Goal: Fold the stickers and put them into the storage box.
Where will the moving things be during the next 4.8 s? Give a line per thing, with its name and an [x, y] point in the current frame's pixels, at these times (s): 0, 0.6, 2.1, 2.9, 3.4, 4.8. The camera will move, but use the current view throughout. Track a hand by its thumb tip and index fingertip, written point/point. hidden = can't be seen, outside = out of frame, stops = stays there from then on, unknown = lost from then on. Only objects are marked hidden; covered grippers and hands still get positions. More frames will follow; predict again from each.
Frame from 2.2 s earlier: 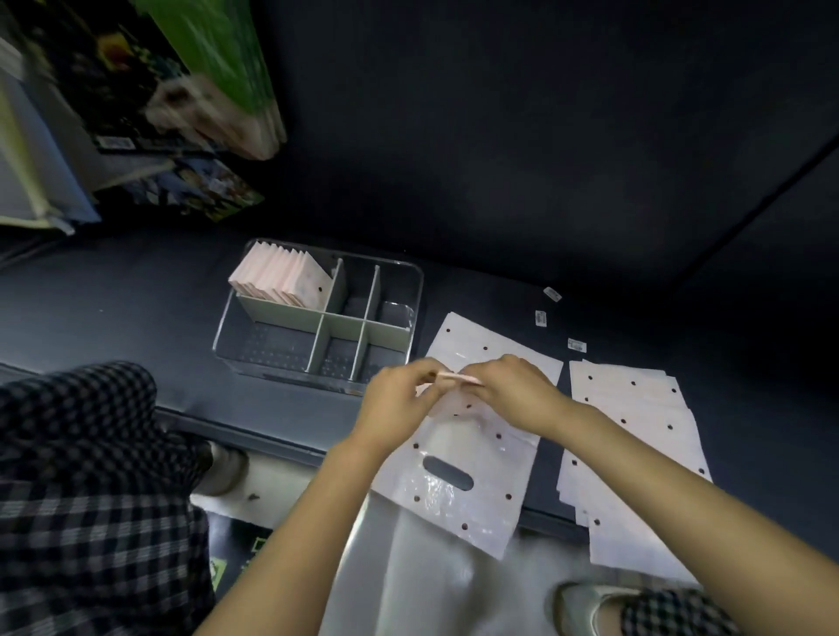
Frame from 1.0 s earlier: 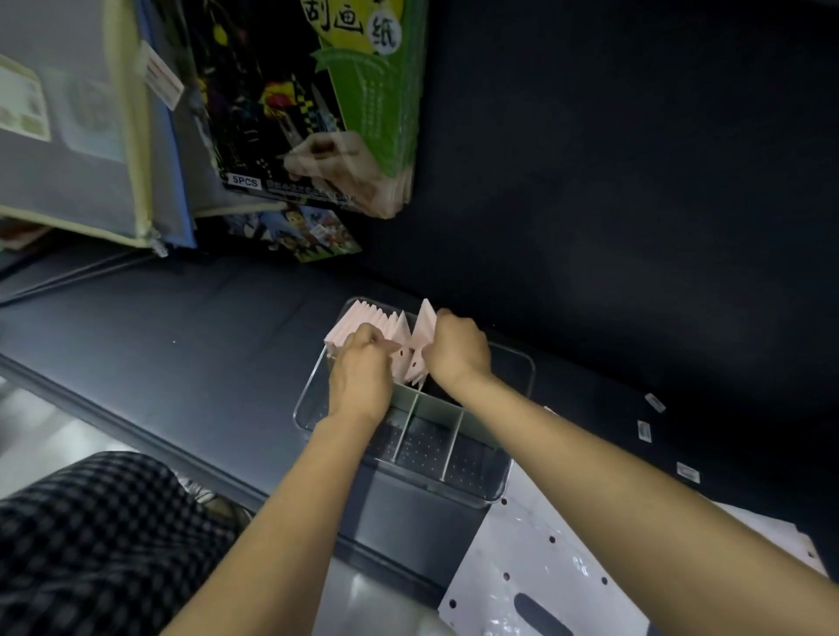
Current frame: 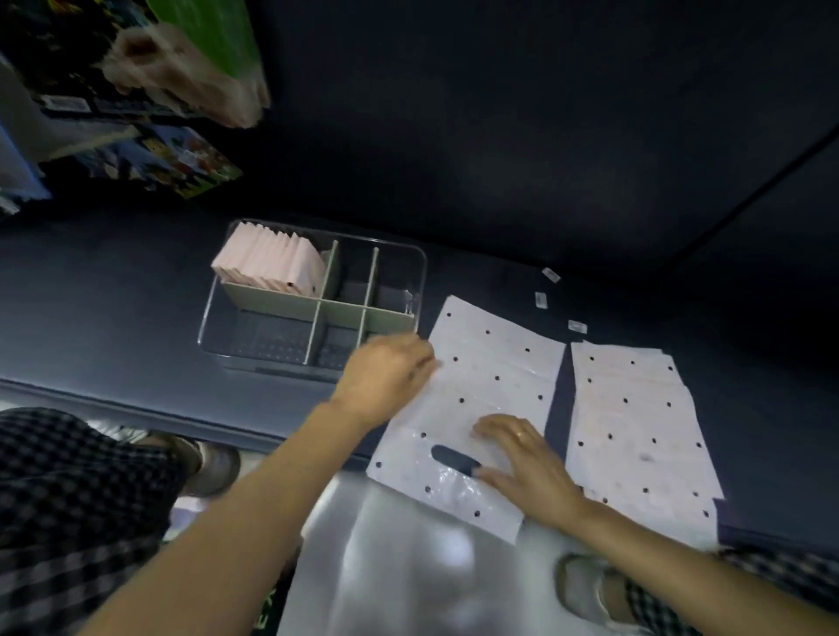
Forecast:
pink dotted plastic bag: [469, 413] [471, 391] [473, 379] [473, 377] [478, 418] [478, 412]
left hand: [437, 359]/[423, 361] [453, 486]/[463, 465] [483, 473]/[465, 414] [472, 447]/[461, 415] [437, 441]/[449, 435] [508, 497]/[502, 431]
right hand: [470, 469]/[473, 426] [527, 483]/[521, 478] [523, 463]/[517, 411] [511, 434]/[511, 430] [524, 458]/[529, 459] [505, 425]/[502, 389]

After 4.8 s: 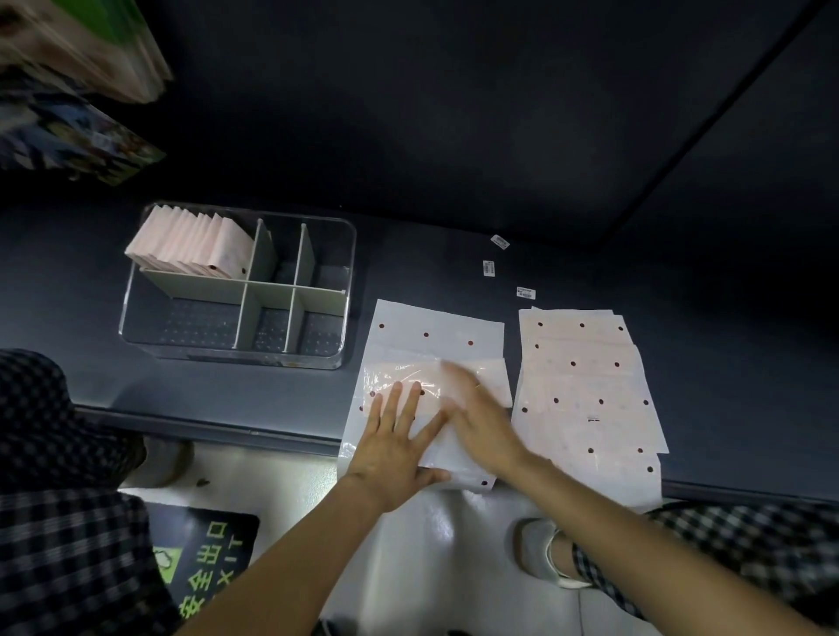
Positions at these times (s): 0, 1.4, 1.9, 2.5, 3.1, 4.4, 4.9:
pink dotted plastic bag: [433, 386] [434, 389] [436, 387] [431, 372] [429, 369] [404, 334] [303, 213]
left hand: [449, 467]/[444, 403] [438, 440]/[437, 388] [417, 420]/[425, 406] [403, 391]/[395, 391] [450, 450]/[438, 391] [394, 324]/[388, 330] [228, 245]/[225, 249]
right hand: [441, 396]/[440, 361] [478, 409]/[484, 410] [482, 440]/[457, 398] [447, 378]/[471, 394] [433, 397]/[429, 391] [423, 314]/[417, 314] [318, 211]/[314, 207]

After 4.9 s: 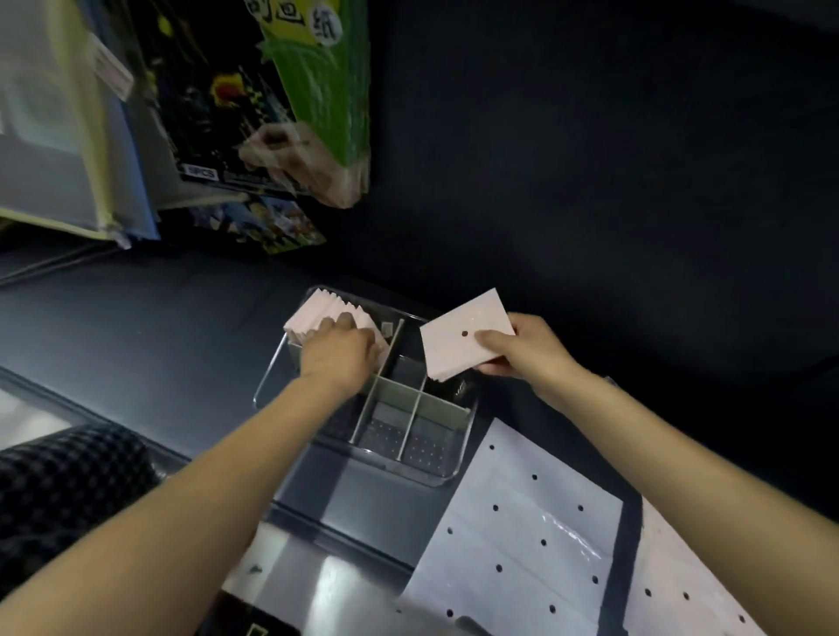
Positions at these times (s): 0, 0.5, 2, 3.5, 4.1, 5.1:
pink dotted plastic bag: [465, 334] [401, 322] [361, 326] [391, 344] stops
pink dotted plastic bag: [524, 544] [524, 544] [524, 544] [570, 563] [577, 536] [546, 515]
left hand: [375, 340]/[366, 339] [343, 336]/[360, 331] [338, 340]/[320, 317] [495, 605]/[484, 597] [531, 528]/[523, 491] outside/[518, 553]
right hand: [478, 335]/[471, 329] [413, 319]/[409, 316] [346, 323]/[348, 353] outside/[561, 573] [581, 479]/[578, 480] [519, 563]/[515, 527]

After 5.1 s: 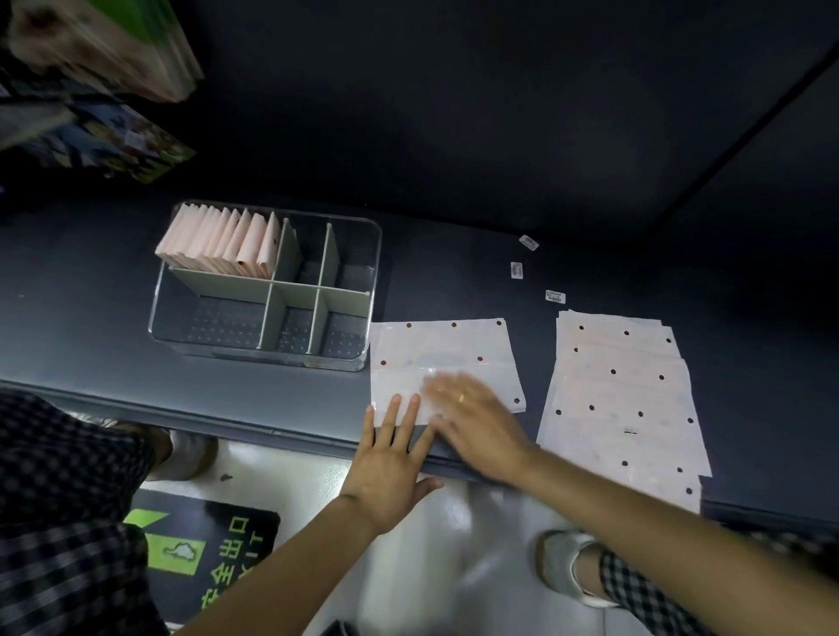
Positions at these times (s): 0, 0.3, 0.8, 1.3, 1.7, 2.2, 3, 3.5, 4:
pink dotted plastic bag: [443, 367] [443, 373] [446, 375] [450, 406] [444, 405] [442, 394] stops
left hand: [444, 472]/[436, 408] [419, 474]/[415, 410] [399, 453]/[394, 412] [401, 445]/[407, 405] [391, 415]/[380, 405] [381, 402]/[370, 405] [447, 446]/[436, 384] [442, 457]/[441, 398] [430, 462]/[439, 405]
right hand: [436, 415]/[430, 387] [492, 463]/[501, 421] [466, 429]/[471, 418] [485, 443]/[478, 446] [503, 391]/[484, 392] [451, 365]/[462, 370] [446, 357]/[461, 356] [417, 425]/[426, 375] [480, 374]/[478, 344]

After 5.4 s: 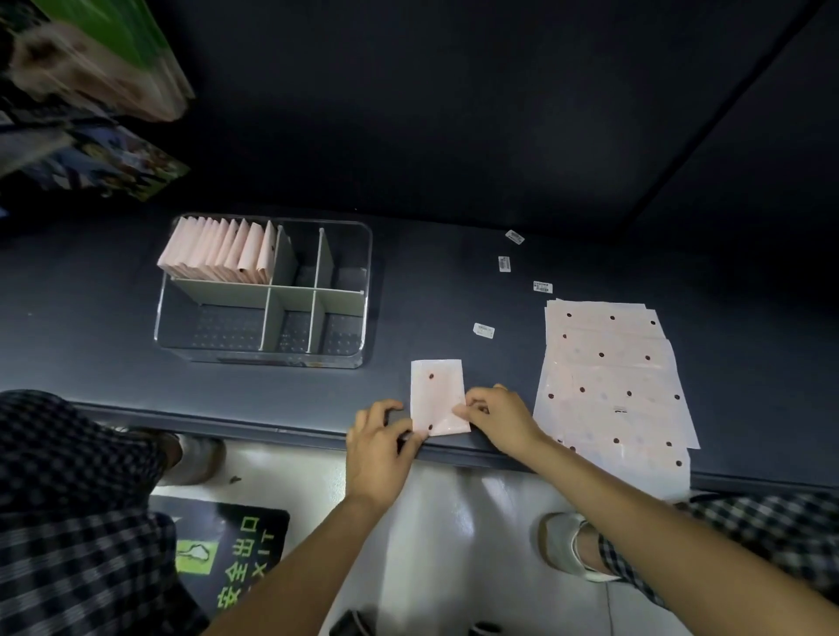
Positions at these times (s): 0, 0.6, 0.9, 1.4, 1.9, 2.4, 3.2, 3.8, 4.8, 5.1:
pink dotted plastic bag: [438, 396] [438, 391] [440, 397] [438, 398] [425, 430] [427, 427] [436, 328] [361, 258] [325, 271] [325, 271]
clear divided storage box: [265, 291] [265, 291] [265, 291] [265, 291] [265, 291] [265, 291] [314, 321] [322, 310] stops
left hand: [421, 428]/[418, 430] [446, 451]/[443, 406] [447, 486]/[457, 424] [444, 485]/[457, 427] [399, 438]/[378, 429] [409, 423]/[415, 417] [384, 394]/[362, 373] [300, 296]/[297, 283] [348, 327]/[337, 317] [453, 417]/[450, 370]
right hand: [453, 408]/[472, 420] [455, 402]/[473, 417] [469, 397]/[475, 393] [431, 390]/[411, 374] [437, 407]/[450, 391] [431, 415]/[437, 356] [448, 324]/[460, 330] [376, 252]/[380, 252] [333, 272]/[347, 296] [556, 359]/[568, 344]

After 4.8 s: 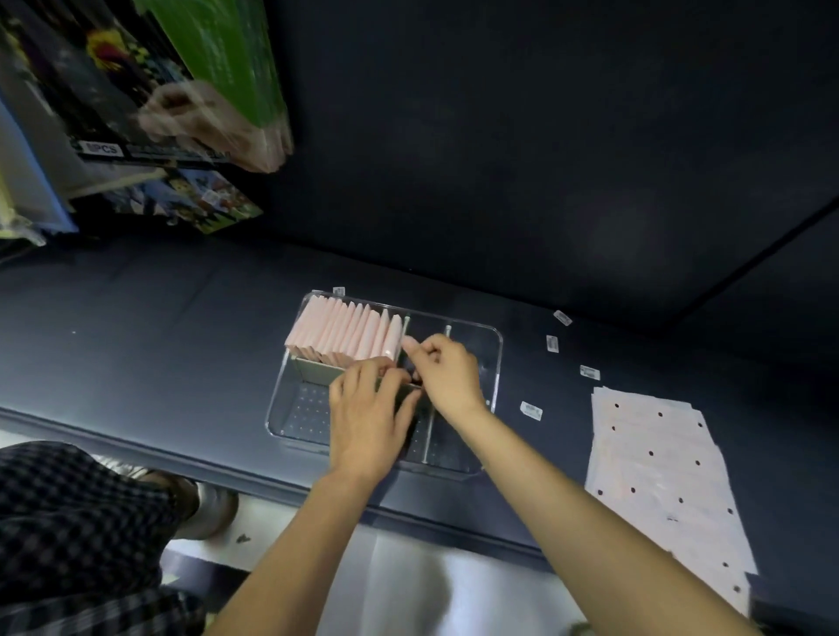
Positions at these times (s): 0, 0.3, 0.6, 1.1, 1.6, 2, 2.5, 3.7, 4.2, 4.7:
pink dotted plastic bag: [666, 485] [663, 483] [642, 483] [600, 464] [598, 461] [598, 493] [573, 481] [582, 486] [576, 486] [575, 478]
stack of pink dotted bags: [669, 501] [669, 501] [656, 502] [629, 494] stops
left hand: [409, 396]/[400, 383] [506, 507]/[504, 453] [518, 482]/[482, 451] [534, 497]/[494, 457] [560, 531]/[540, 487] [589, 533]/[566, 465] [566, 590]/[545, 517] [570, 550]/[550, 512] [563, 521]/[552, 508] [531, 467]/[529, 463]
right hand: [403, 338]/[412, 363] [613, 456]/[624, 440] [633, 509]/[663, 475] [611, 536]/[608, 471] [621, 519]/[617, 526] [618, 493]/[645, 508] [592, 447]/[590, 455] [616, 539]/[609, 521] [653, 564]/[636, 551] [619, 497]/[629, 494]

